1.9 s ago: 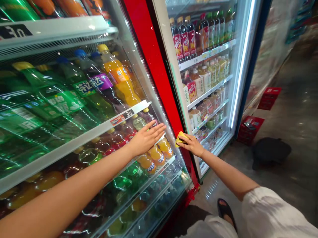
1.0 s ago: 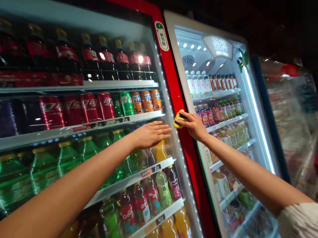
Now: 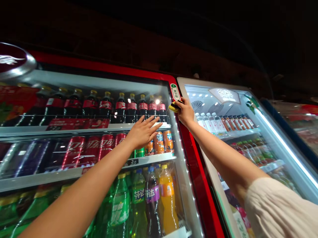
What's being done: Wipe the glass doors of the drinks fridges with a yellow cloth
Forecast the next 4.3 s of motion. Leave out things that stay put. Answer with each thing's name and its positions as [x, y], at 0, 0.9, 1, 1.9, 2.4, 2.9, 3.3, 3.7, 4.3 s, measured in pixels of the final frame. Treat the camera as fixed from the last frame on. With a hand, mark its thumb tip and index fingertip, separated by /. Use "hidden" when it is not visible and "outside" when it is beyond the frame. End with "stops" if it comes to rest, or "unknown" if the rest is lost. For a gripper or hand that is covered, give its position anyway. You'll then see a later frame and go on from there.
yellow cleaning cloth: [175, 106] [164, 110] [167, 111] [160, 111] [154, 110] [141, 109] [136, 113] [129, 120] [125, 114]
left hand: [157, 132]/[162, 124] [157, 132]/[154, 115] [156, 132]/[154, 116] [129, 137]/[130, 122] [128, 137]/[130, 124] [102, 141]/[108, 127] [103, 142]/[108, 128] [101, 143]/[103, 125] [99, 143]/[96, 125]
right hand: [178, 110]/[174, 103] [169, 114]/[160, 108] [171, 113]/[162, 108] [160, 114]/[154, 109] [152, 113]/[148, 110] [140, 114]/[136, 108] [135, 115]/[131, 111] [128, 124]/[122, 120] [124, 117]/[122, 113]

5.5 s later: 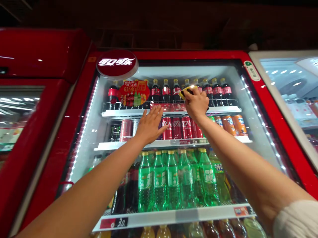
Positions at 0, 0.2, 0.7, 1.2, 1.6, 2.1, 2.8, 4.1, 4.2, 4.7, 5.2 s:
yellow cleaning cloth: [188, 92] [185, 102] [178, 105] [167, 109] [157, 107] [151, 108] [149, 99] [124, 107] [127, 100] [124, 100] [114, 108]
left hand: [167, 124]/[163, 109] [167, 125]/[163, 110] [166, 127]/[163, 112] [146, 131]/[147, 117] [138, 131]/[140, 117] [132, 134]/[136, 120] [133, 135]/[137, 120] [106, 140]/[109, 126] stops
right hand: [187, 98]/[183, 93] [186, 106]/[180, 101] [179, 108]/[173, 104] [168, 112]/[160, 108] [161, 111]/[153, 107] [153, 112]/[146, 109] [150, 102]/[147, 98] [124, 110]/[119, 106] [127, 105]/[123, 100] [122, 105]/[120, 103] [114, 111]/[111, 108]

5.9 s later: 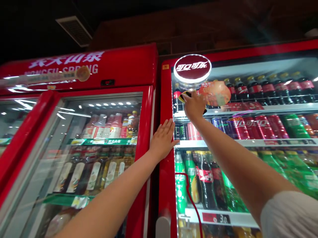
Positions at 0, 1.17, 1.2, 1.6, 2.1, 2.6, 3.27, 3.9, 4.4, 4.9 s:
yellow cleaning cloth: [185, 97] [167, 106] [166, 108] [163, 113] [164, 126] [167, 129] [184, 110] [193, 111] [213, 117] [228, 111]
left hand: [177, 139]/[175, 123] [175, 150]/[174, 134] [175, 151]/[174, 135] [174, 156]/[175, 140] [172, 166]/[174, 150] [171, 169]/[175, 153] [179, 156]/[179, 138] [182, 148]/[183, 132] [194, 141]/[195, 124] [211, 133]/[210, 117]
right hand: [186, 100]/[182, 96] [168, 108]/[163, 106] [167, 110]/[162, 108] [164, 116]/[158, 115] [167, 129]/[159, 129] [169, 131]/[160, 130] [187, 118]/[179, 112] [192, 118]/[183, 111] [214, 124]/[204, 114] [227, 118]/[217, 109]

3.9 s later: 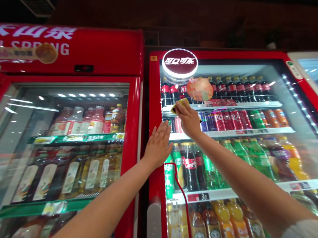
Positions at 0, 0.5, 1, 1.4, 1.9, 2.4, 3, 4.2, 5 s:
yellow cleaning cloth: [180, 106] [198, 113] [210, 107] [222, 99] [229, 99] [236, 102] [237, 98] [254, 99] [271, 100]
left hand: [170, 142]/[171, 126] [181, 134]/[182, 119] [196, 127]/[196, 113] [207, 124]/[206, 111] [216, 121]/[214, 109] [215, 121]/[217, 108] [218, 121]/[217, 108] [252, 122]/[252, 111] [258, 121]/[259, 111]
right hand: [179, 113]/[171, 107] [199, 119]/[191, 110] [209, 114]/[201, 105] [217, 106]/[210, 96] [226, 107]/[219, 95] [238, 110]/[228, 100] [242, 107]/[230, 96] [259, 105]/[247, 96] [273, 106]/[263, 96]

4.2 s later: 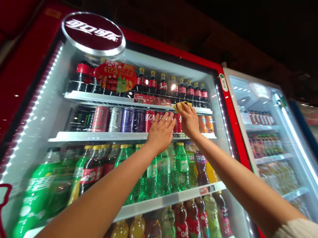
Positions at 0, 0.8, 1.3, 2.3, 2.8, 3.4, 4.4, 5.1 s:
yellow cleaning cloth: [182, 106] [197, 110] [202, 110] [217, 108] [224, 108] [232, 118] [235, 128] [232, 135]
left hand: [173, 132]/[177, 120] [180, 131]/[185, 120] [190, 131]/[195, 119] [209, 136]/[212, 126] [216, 138]/[218, 129] [221, 141]/[223, 131] [222, 158]/[225, 148] [213, 155]/[214, 143]
right hand: [186, 114]/[177, 102] [199, 117]/[191, 105] [204, 118]/[196, 106] [220, 116]/[212, 108] [226, 116]/[218, 109] [233, 127]/[227, 116] [236, 141]/[230, 128] [232, 143]/[224, 133]

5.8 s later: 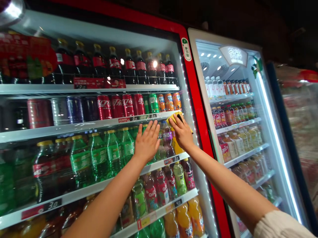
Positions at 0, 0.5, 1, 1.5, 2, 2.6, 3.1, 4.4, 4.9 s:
yellow cleaning cloth: [175, 118] [167, 121] [162, 129] [150, 130] [140, 132] [133, 135] [115, 145] [101, 136] [77, 150]
left hand: [159, 140]/[161, 124] [153, 145]/[154, 130] [145, 150]/[147, 134] [134, 154]/[135, 138] [123, 158]/[122, 139] [93, 167]/[93, 147] [79, 174]/[79, 152] [26, 198]/[22, 172] [19, 201]/[9, 176]
right hand: [179, 128]/[170, 118] [172, 130]/[161, 121] [166, 137]/[154, 129] [155, 138]/[141, 130] [146, 141]/[129, 133] [138, 143]/[120, 136] [120, 156]/[100, 151] [106, 146]/[85, 137] [84, 160]/[58, 154]

